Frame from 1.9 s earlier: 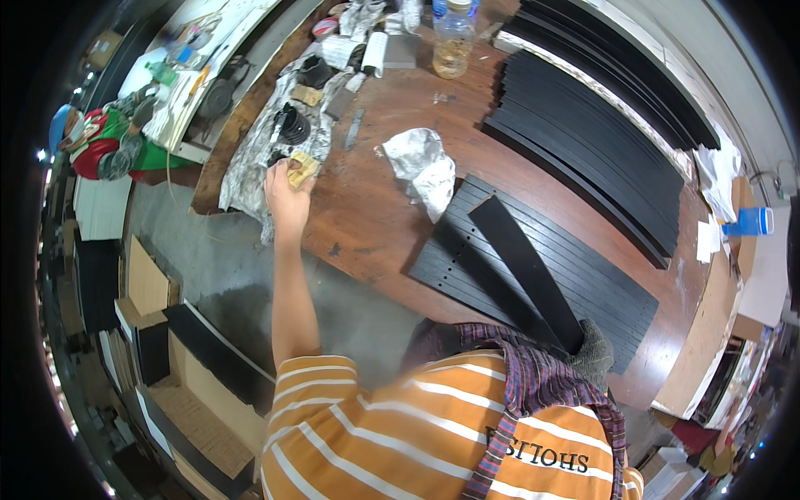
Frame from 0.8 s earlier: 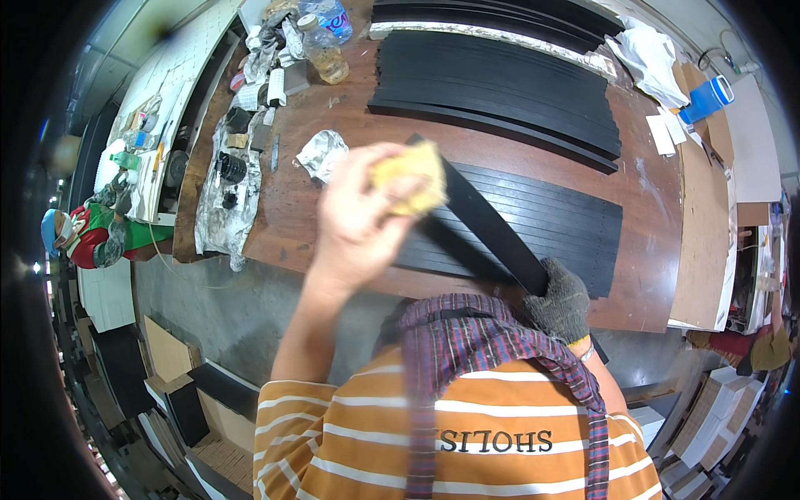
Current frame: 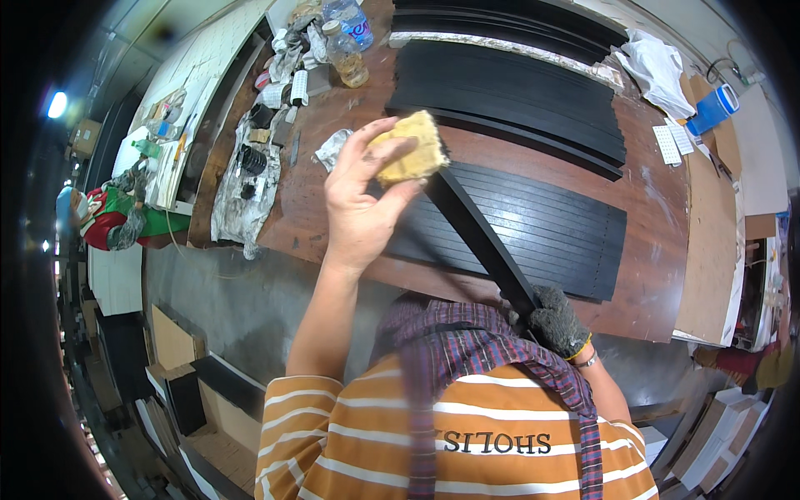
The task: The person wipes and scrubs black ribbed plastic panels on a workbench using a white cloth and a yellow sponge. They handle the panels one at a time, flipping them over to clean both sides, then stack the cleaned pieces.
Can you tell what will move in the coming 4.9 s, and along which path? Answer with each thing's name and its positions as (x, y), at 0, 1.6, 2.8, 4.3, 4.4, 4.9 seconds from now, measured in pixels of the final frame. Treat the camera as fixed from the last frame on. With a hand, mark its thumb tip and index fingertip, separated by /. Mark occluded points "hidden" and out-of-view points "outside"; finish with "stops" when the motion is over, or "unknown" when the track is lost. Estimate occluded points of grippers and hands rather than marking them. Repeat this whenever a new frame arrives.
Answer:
yellow sponge: (410, 149) (252, 205) stops
stained white cloth: (332, 149) (352, 153) (489, 172) (609, 193) (542, 182) (543, 161)
black plastic slat: (485, 247) (460, 227) (499, 258) (632, 179) (600, 189) (598, 212)
left hand: (412, 189)/(407, 148) (355, 146)/(356, 134) (487, 160)/(488, 152) (575, 187)/(607, 149) (512, 183)/(534, 151) (511, 184)/(532, 136)
right hand: (520, 315)/(514, 302) (474, 296)/(464, 300) (506, 273)/(488, 275) (738, 180)/(714, 165) (750, 215)/(733, 204) (729, 259)/(715, 243)

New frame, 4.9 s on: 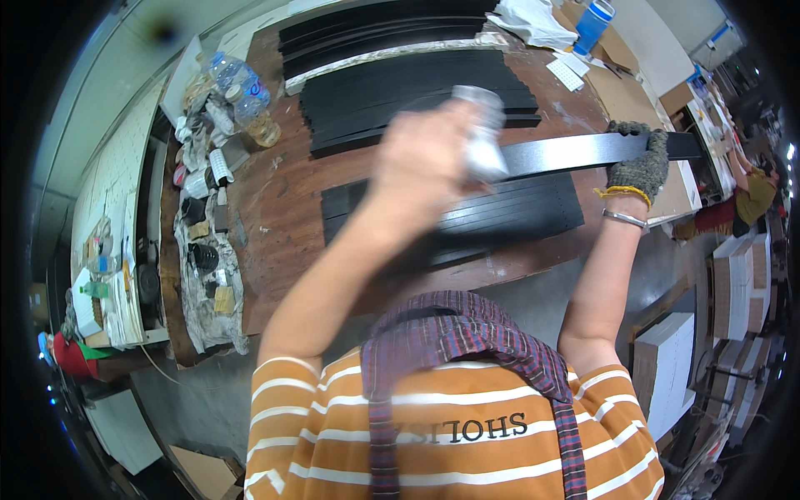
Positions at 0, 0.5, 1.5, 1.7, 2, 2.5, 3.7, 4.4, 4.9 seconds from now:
stained white cloth: (481, 132) (367, 199) (378, 223) (313, 242) (309, 268) (329, 277) (275, 180) (320, 153) (485, 118)
black plastic slat: (538, 156) (542, 188) (547, 167) (585, 97) (446, 108) (411, 129) hidden hidden hidden
black plastic slat: hidden hidden hidden hidden hidden hidden (458, 198) (452, 144) (518, 105)
left hand: (464, 163)/(468, 114) (356, 183)/(369, 184) (398, 238)/(394, 208) (327, 245)/(322, 221) (318, 265)/(312, 249) (338, 274)/(329, 262) (276, 208)/(273, 182) (308, 144)/(320, 141) (484, 144)/(471, 126)
right hand: (664, 135)/(646, 129) (672, 183)/(657, 175) (636, 121)/(617, 110) (601, 30)/(581, 27) (454, 116)/(448, 97) (419, 130)/(419, 122) (521, 225)/(520, 193) (507, 237)/(524, 206) (557, 71)/(538, 59)

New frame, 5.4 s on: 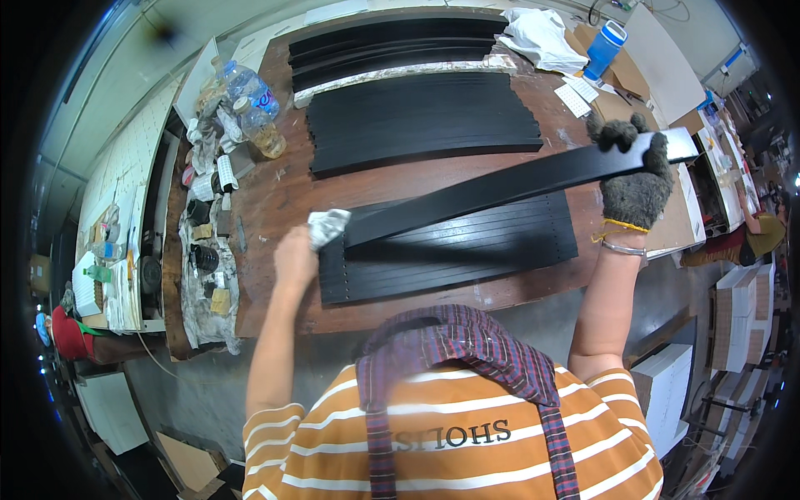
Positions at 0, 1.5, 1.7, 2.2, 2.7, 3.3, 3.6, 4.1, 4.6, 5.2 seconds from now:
stained white cloth: (328, 226) (234, 152) (349, 195) (386, 203) (337, 166) (259, 176) (266, 188) (341, 211) (247, 174) (252, 169)
black plastic slat: (519, 182) (408, 221) (393, 164) (376, 149) (372, 179) (384, 236) (387, 241) (389, 229) (406, 236) hidden
left hand: (310, 245)/(307, 228) (216, 150)/(212, 149) (340, 186)/(328, 177) (362, 189)/(381, 183) (352, 158)/(351, 146) (263, 163)/(258, 159) (265, 179)/(261, 178) (333, 204)/(341, 196) (268, 170)/(256, 174) (267, 181)/(256, 170)
right hand: (666, 143)/(638, 118) (476, 258)/(484, 241) (430, 250)/(450, 217) (419, 250)/(435, 216) (423, 265)/(433, 233) (463, 313)/(469, 282) (477, 320)/(481, 289) (470, 305)/(472, 274) (461, 308)/(469, 285) unknown

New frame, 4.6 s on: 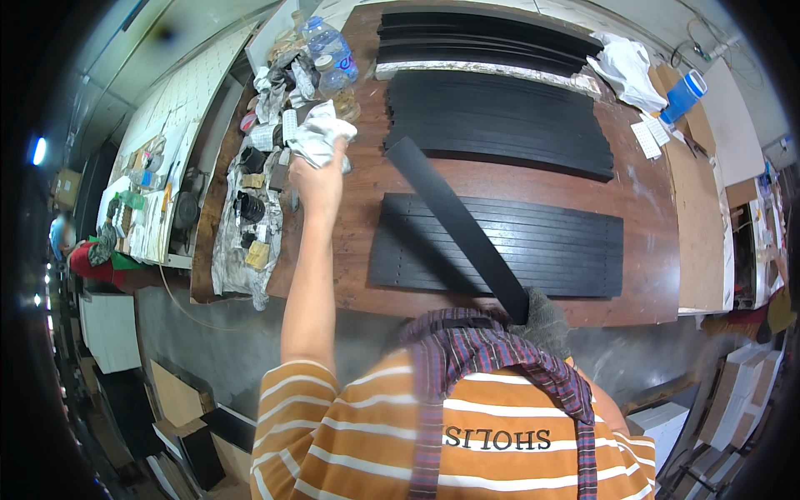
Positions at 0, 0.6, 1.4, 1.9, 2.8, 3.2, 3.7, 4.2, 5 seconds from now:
yellow sponge: (258, 254) (258, 254) (258, 254) (258, 254) (258, 254) (258, 254) (294, 215) (458, 229) (257, 241)
stained white cloth: (320, 134) (328, 130) (331, 182) stops
black plastic slat: (469, 235) hidden hidden (445, 256) (534, 151) (543, 165) (554, 138) (598, 153) (523, 144)
left hand: (345, 136)/(329, 137) (344, 147)/(333, 133) (392, 202)/(382, 148) (374, 209)/(381, 185) (394, 225)/(400, 216) (323, 220)/(323, 212) (304, 240)/(280, 217) (435, 248)/(462, 229) (263, 253)/(251, 238)

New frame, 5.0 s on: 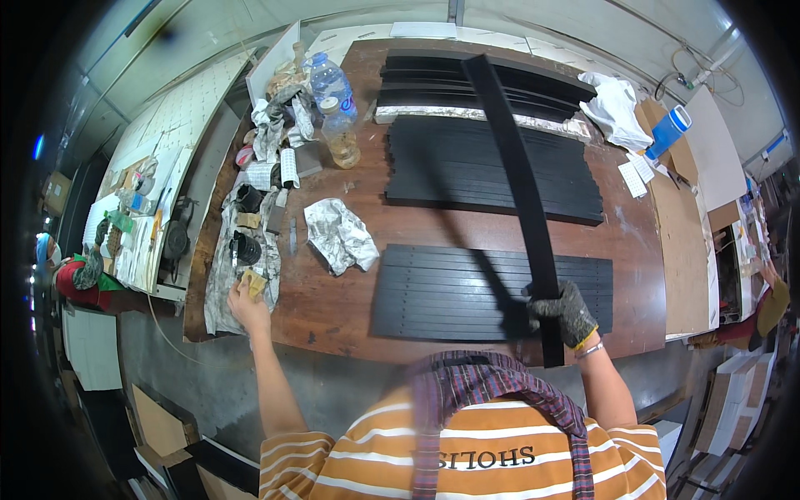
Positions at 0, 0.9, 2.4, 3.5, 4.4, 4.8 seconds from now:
stained white cloth: (340, 235) (456, 278) (373, 265) (345, 250) (301, 203) (313, 203)
black plastic slat: (525, 200) (461, 297) (477, 267) (502, 284) stops
small bottle of yellowish liquid: (340, 136) (340, 136) (340, 136) (340, 136) (346, 154) (380, 126)
left hand: (258, 295)/(246, 278) (466, 280)/(464, 257) (334, 253)/(358, 244) (365, 257)/(374, 251) (312, 211)/(315, 200) (324, 209)/(329, 197)
right hand: (533, 307)/(529, 296) (511, 365)/(511, 356) (512, 282)/(524, 261) (382, 223)/(385, 216) (337, 166)/(320, 150) (356, 160)/(351, 156)

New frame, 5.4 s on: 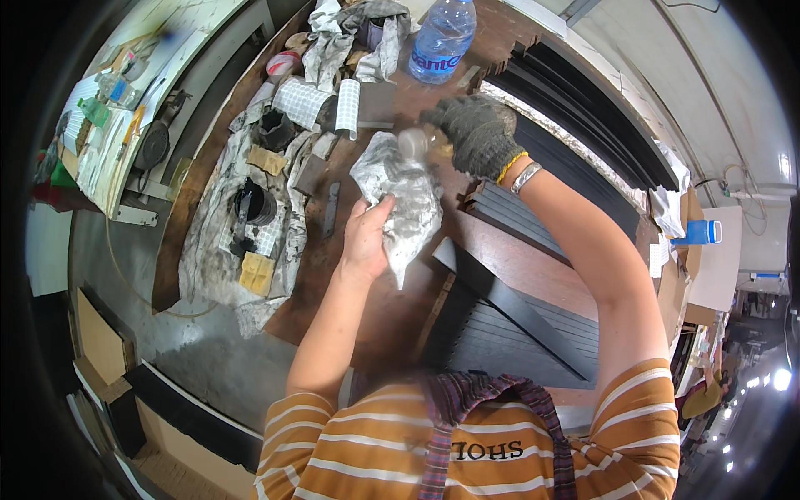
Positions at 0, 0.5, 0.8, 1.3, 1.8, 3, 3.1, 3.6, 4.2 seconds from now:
stained white cloth: (400, 203) (375, 227) (358, 256) (527, 318) (430, 212) (546, 381) (544, 335) (561, 320) (546, 298)
black plastic slat: (519, 309) (519, 309) (508, 295) (466, 251) (499, 321) (522, 291) (516, 305) (505, 319) (497, 319)
small bottle of yellowish liquid: (452, 134) (470, 105) stops
left hand: (386, 199)/(394, 181) (355, 234)/(365, 214) (344, 264)/(351, 236) (513, 362)/(528, 350) (433, 247)/(441, 228) (525, 383)/(547, 376) (520, 344)/(545, 338) (552, 336)/(579, 315) (553, 343)/(573, 309)
right hand: (446, 142)/(431, 117) (507, 144)/(517, 120) (554, 340)/(559, 320) (542, 373)/(552, 348) (544, 424)/(560, 395) (540, 423)/(536, 405) (532, 421)/(529, 406) (527, 418)/(520, 401) (527, 413)/(516, 399)

